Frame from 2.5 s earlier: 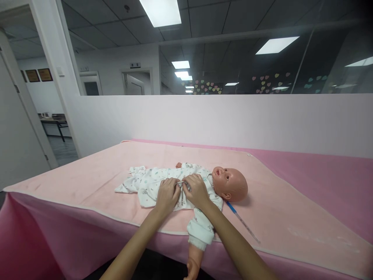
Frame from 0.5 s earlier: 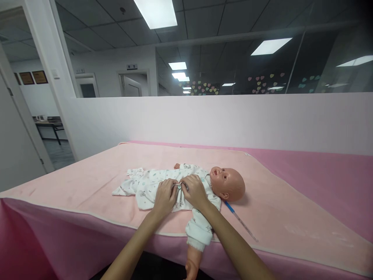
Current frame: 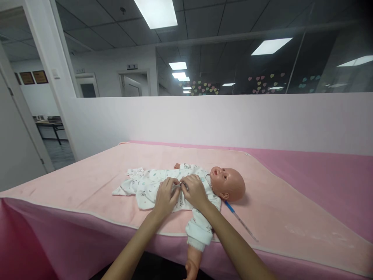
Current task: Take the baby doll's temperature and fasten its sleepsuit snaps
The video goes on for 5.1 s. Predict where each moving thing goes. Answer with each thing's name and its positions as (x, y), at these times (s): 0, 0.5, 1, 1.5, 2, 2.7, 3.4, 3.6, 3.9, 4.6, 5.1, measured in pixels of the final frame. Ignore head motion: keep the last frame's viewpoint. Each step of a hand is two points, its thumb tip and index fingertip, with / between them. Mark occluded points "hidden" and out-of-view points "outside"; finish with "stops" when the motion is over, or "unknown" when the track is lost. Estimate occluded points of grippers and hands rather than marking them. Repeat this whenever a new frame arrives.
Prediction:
clear thermometer with blue end: (240, 220) (240, 220) (240, 220) (240, 220) (240, 220) (241, 220) (242, 219) (244, 208) (229, 210) (207, 143) (196, 183)
right hand: (183, 184)/(180, 185) (184, 184)/(180, 185) (183, 184)/(180, 185) (183, 184)/(180, 185) (183, 184)/(180, 185) (219, 191)/(216, 190) (246, 220)/(244, 220) (242, 208)/(244, 211) (224, 200)/(233, 217) (198, 151)/(197, 166) (200, 152)/(193, 167)

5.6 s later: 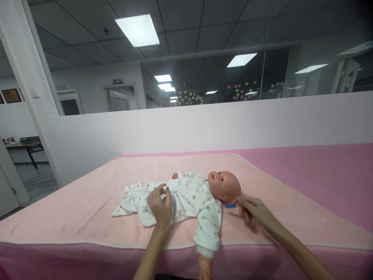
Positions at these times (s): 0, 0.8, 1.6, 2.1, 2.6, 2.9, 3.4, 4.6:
clear thermometer with blue end: (240, 205) hidden (239, 219) stops
left hand: (169, 190)/(167, 187) (200, 187)/(203, 185) (199, 186)/(201, 183) (199, 186)/(201, 183) (188, 187)/(189, 185) (190, 191)/(191, 191) stops
right hand: (238, 197)/(234, 208) (217, 201)/(212, 200) (203, 188)/(196, 180) (202, 185)/(197, 180) (205, 183)/(200, 180) (205, 183)/(200, 179) (196, 191)/(192, 188) (197, 190)/(195, 193)

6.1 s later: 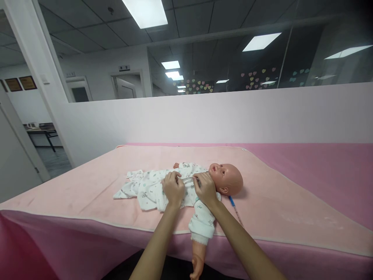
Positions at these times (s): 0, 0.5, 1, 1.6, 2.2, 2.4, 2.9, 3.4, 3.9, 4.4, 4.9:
left hand: (177, 180)/(181, 178) (176, 183)/(180, 177) (174, 182)/(178, 175) (174, 180)/(178, 175) (174, 181)/(179, 176) (175, 180)/(179, 176) (174, 180)/(176, 184) (173, 179)/(176, 181) (186, 182)/(191, 177) (190, 168)/(194, 172) (197, 175)/(196, 172)
right hand: (195, 178)/(193, 180) (195, 178)/(193, 180) (196, 178)/(193, 180) (195, 178)/(193, 179) (195, 178)/(193, 179) (196, 178)/(193, 179) (196, 178)/(193, 178) (196, 178)/(193, 179) (196, 178)/(192, 178) (199, 180)/(193, 179) (202, 181)/(197, 186)

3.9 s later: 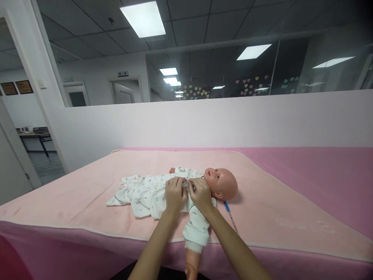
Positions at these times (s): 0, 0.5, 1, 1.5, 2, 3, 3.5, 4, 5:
clear thermometer with blue end: (231, 218) (231, 218) (231, 218) (231, 218) (236, 226) hidden hidden hidden hidden
left hand: (181, 188)/(186, 183) (186, 174)/(189, 177) (192, 180)/(191, 177) (193, 182)/(193, 183) (183, 175)/(183, 184) (177, 169)/(177, 180) (182, 174)/(185, 177) (186, 177)/(187, 184) (182, 173)/(185, 171)
right hand: (191, 183)/(188, 184) (194, 185)/(189, 185) (197, 187)/(192, 192) (233, 226)/(230, 221) (245, 232)/(243, 225) (190, 175)/(185, 173) (187, 177)/(185, 175) (192, 180)/(187, 176) (194, 181)/(189, 179)

